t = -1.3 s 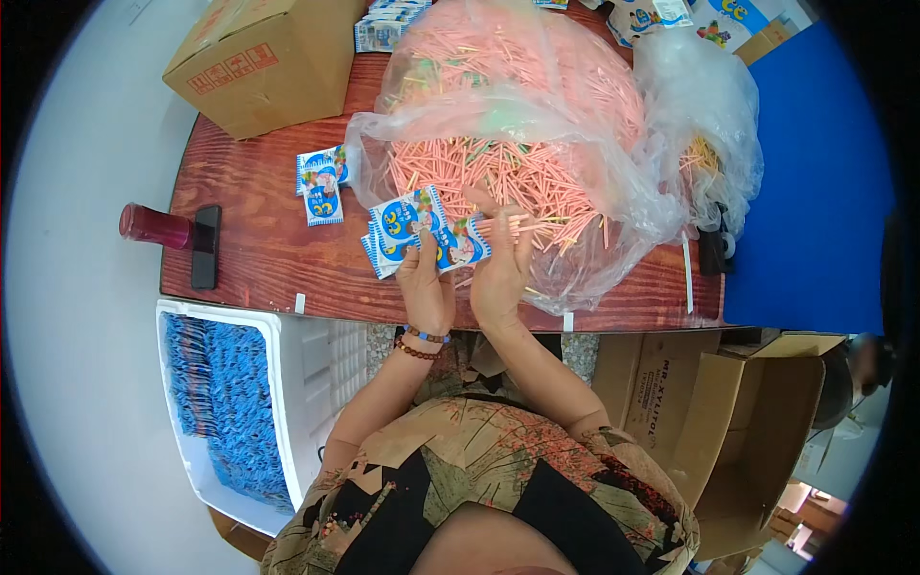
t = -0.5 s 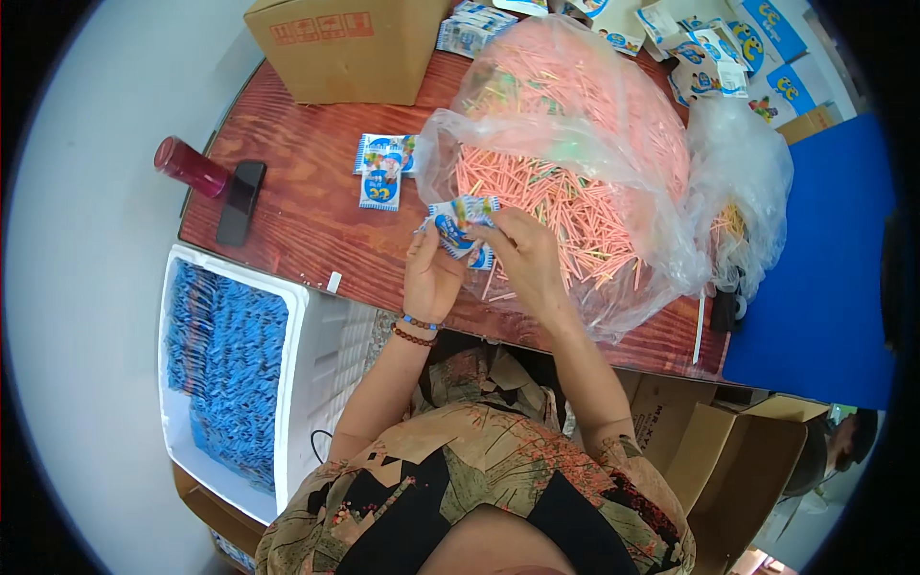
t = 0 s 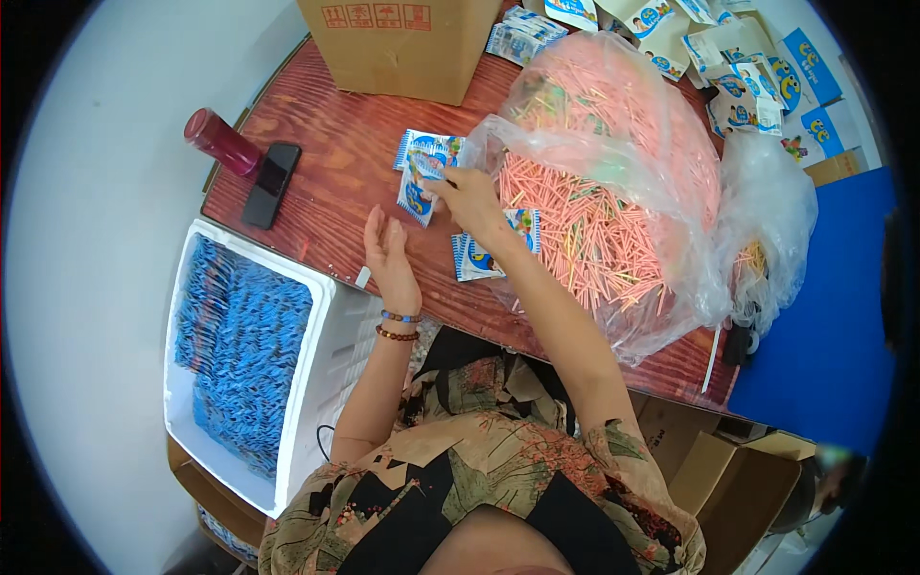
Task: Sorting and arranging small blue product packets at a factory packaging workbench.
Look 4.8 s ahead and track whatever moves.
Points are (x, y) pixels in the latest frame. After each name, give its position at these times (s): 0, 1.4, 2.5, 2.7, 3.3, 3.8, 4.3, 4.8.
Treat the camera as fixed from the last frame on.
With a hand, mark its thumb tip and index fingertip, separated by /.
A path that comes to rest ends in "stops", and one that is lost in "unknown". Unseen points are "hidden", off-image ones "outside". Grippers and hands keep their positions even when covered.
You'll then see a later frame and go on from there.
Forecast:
blue and white candy packet: (507, 231) (504, 240) (526, 273) (531, 281) (502, 268) (488, 263) (490, 264) (501, 270)
bunch of pink candy sticks: hidden hidden hidden hidden hidden hidden (584, 248) (603, 266)
left hand: (393, 224)/(377, 208) (494, 235)/(489, 215) (496, 255)/(505, 255) (499, 258)/(509, 258) (467, 249)/(481, 256) (454, 248)/(468, 254) (460, 249)/(475, 253) (473, 252)/(484, 256)
right hand: (429, 182)/(431, 188) (532, 234)/(531, 233) (552, 299)/(559, 279) (531, 309)/(533, 287) (581, 282)/(588, 279) (560, 271)/(581, 266) (581, 264)/(585, 268) (584, 261)/(578, 259)

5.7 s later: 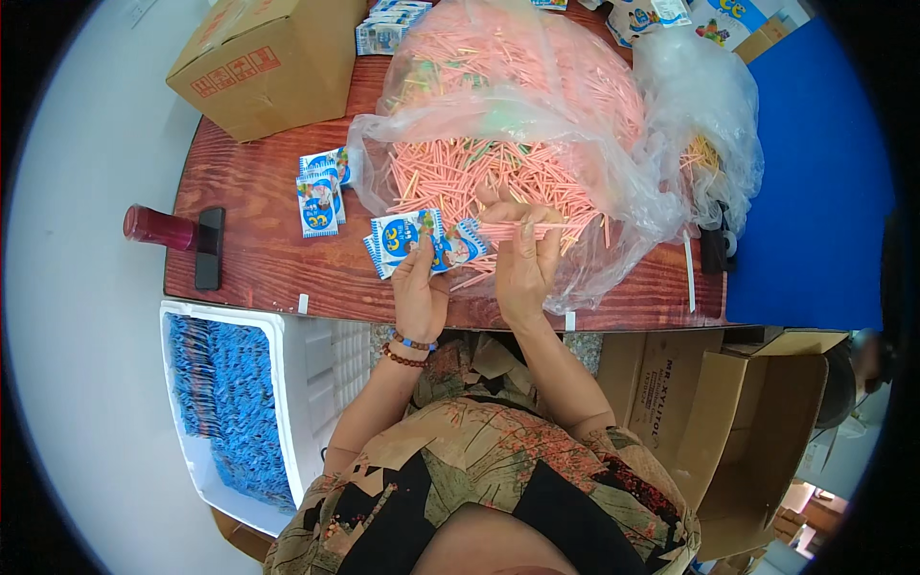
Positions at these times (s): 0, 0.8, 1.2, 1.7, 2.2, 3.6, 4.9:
blue and white candy packet: (456, 246) (452, 247) (454, 236) (457, 210) (452, 215) (476, 196) (318, 210)
bunch of pink candy sticks: (517, 230) (494, 233) hidden hidden hidden hidden hidden
left hand: (424, 241)/(438, 229) (424, 239)/(432, 228) (421, 232)/(432, 226) (421, 209)/(432, 211) (418, 217)/(430, 215) (447, 204)/(465, 190) (339, 239)/(307, 222)
right hand: (523, 222)/(521, 216) (486, 229)/(481, 210) (516, 202)/(501, 177) (530, 201)/(532, 200) (529, 200)/(535, 201) (515, 197)/(518, 163) (342, 191)/(354, 185)

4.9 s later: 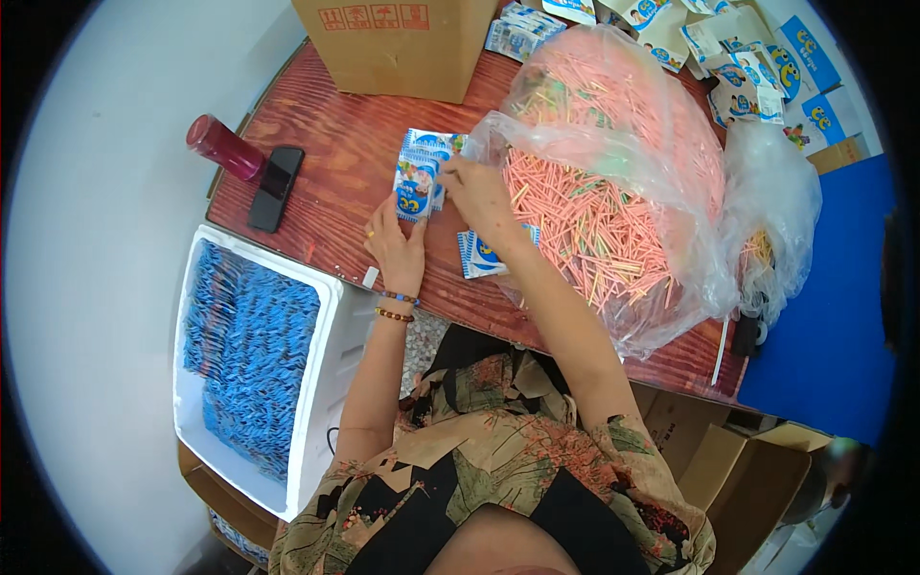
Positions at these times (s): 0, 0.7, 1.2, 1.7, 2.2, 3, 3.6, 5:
blue and white candy packet: (497, 247) (503, 232) (501, 230) (535, 270) (532, 269) (539, 281) (491, 268) (483, 264)
left hand: (421, 222)/(394, 194) (475, 228)/(459, 225) (464, 231)/(468, 230) (508, 258)/(514, 248) (492, 251)/(502, 251) (499, 259)/(511, 259) (452, 253)/(466, 258) (448, 253)/(461, 255)
right hand: (445, 177)/(455, 175) (527, 219)/(532, 210) (511, 224)/(507, 222) (544, 270)/(543, 272) (572, 282)/(569, 273) (533, 309)/(531, 290) (569, 286)/(572, 277) (621, 256)/(623, 248)

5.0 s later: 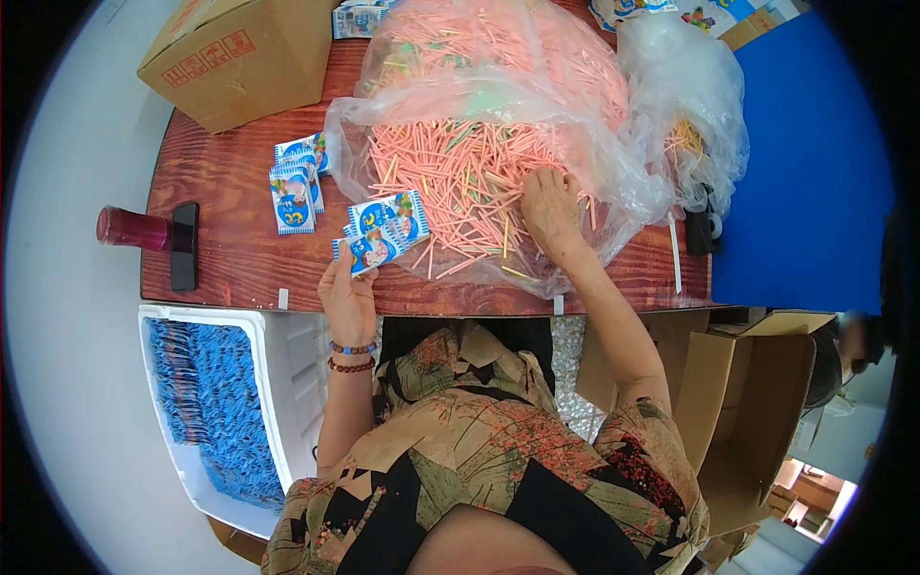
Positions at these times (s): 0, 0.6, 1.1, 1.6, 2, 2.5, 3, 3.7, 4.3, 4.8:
blue and white candy packet: (368, 252) (372, 252) (371, 253) (379, 253) (387, 250) (418, 241) (451, 220) (450, 220) (434, 206) (407, 190)
bunch of pink candy sticks: hidden hidden (506, 174) (520, 181) (510, 194) (510, 195) (528, 191) (505, 204) hidden hidden
left hand: (342, 251)/(355, 249) (346, 250)/(356, 248) (344, 252)/(355, 251) (351, 250)/(362, 249) (358, 248)/(370, 246) (386, 234)/(395, 230) (414, 215)/(432, 218) (416, 214)/(435, 208) (404, 213)/(420, 194) (380, 214)/(392, 194)
right hand: (529, 193)/(528, 183) (495, 191)/(511, 170) (500, 184)/(512, 178) (522, 176)/(515, 171) (497, 192)/(493, 189) (507, 189)/(503, 187) (536, 181)/(535, 172) (495, 202)/(490, 196) (476, 185)/(449, 166) (432, 194)/(434, 202)

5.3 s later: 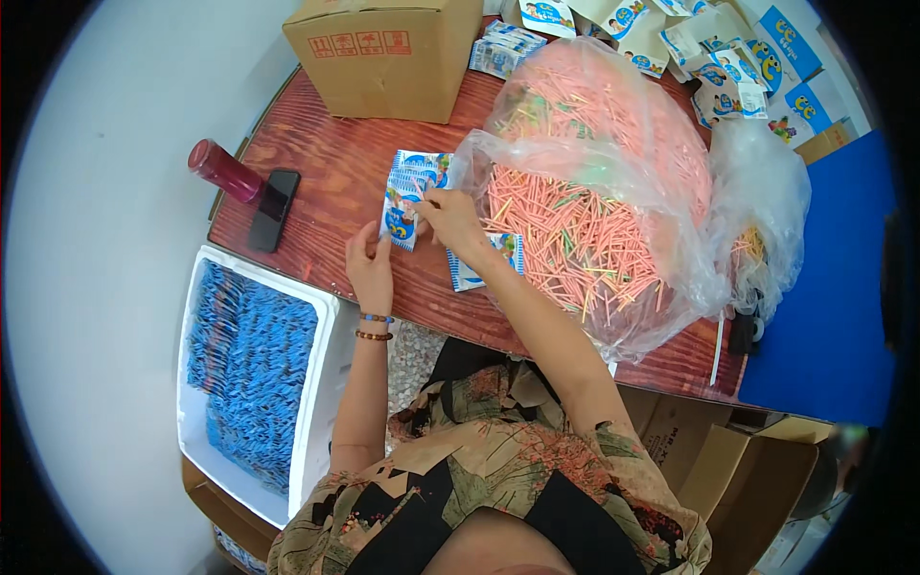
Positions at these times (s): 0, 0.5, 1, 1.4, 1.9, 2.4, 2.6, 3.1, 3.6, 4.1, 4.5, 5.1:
blue and white candy packet: (489, 256) (489, 256) (490, 245) (506, 258) (510, 279) (514, 280) (521, 283) (498, 277) (499, 276) (502, 279) (507, 280) (510, 281)
bunch of pink candy sticks: hidden hidden hidden hidden hidden hidden hidden hidden hidden (599, 237) (590, 255) (587, 252)
left hand: (386, 236)/(377, 224) (438, 247)/(421, 230) (462, 236)/(452, 238) (479, 247)/(483, 248) (486, 259)/(491, 256) (488, 256)/(497, 254) (482, 259)/(493, 259) (462, 260)/(478, 261) (465, 259)/(479, 259) (470, 261)/(482, 258) stops
right hand: (418, 204)/(420, 217) (547, 252)/(556, 249) (546, 251)/(547, 246) (524, 255)/(519, 252) (526, 277)/(525, 279) (540, 295)/(534, 280) (542, 297)/(534, 285) (604, 234)/(597, 220) (601, 235)/(599, 218) (591, 238)/(589, 229) (578, 252)/(575, 241) (577, 252)/(573, 242)

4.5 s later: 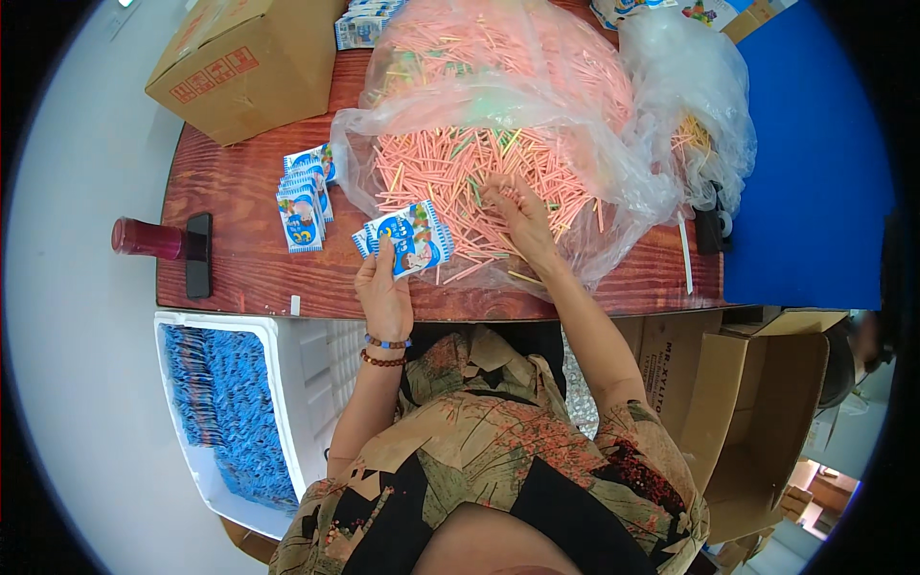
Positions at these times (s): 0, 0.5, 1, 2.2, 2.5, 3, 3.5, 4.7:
blue and white candy packet: (415, 250) (419, 250) (422, 249) (446, 230) (448, 225) (438, 222) (423, 213) (298, 230)
bunch of pink candy sticks: (506, 194) (504, 192) (523, 172) (507, 191) (503, 206) (475, 202) hidden hidden
left hand: (380, 243)/(392, 236) (384, 241)/(394, 235) (386, 241)/(397, 237) (411, 224)/(424, 221) (412, 223)/(423, 217) (405, 218)/(422, 211) (387, 219)/(408, 200) (322, 257)/(288, 246)
right hand: (491, 195)/(486, 185) (493, 196)/(486, 186) (517, 170)/(512, 162) (509, 184)/(508, 165) (505, 193)/(504, 181) (475, 195)/(462, 177) (429, 219)/(430, 197) (410, 212)/(417, 196)

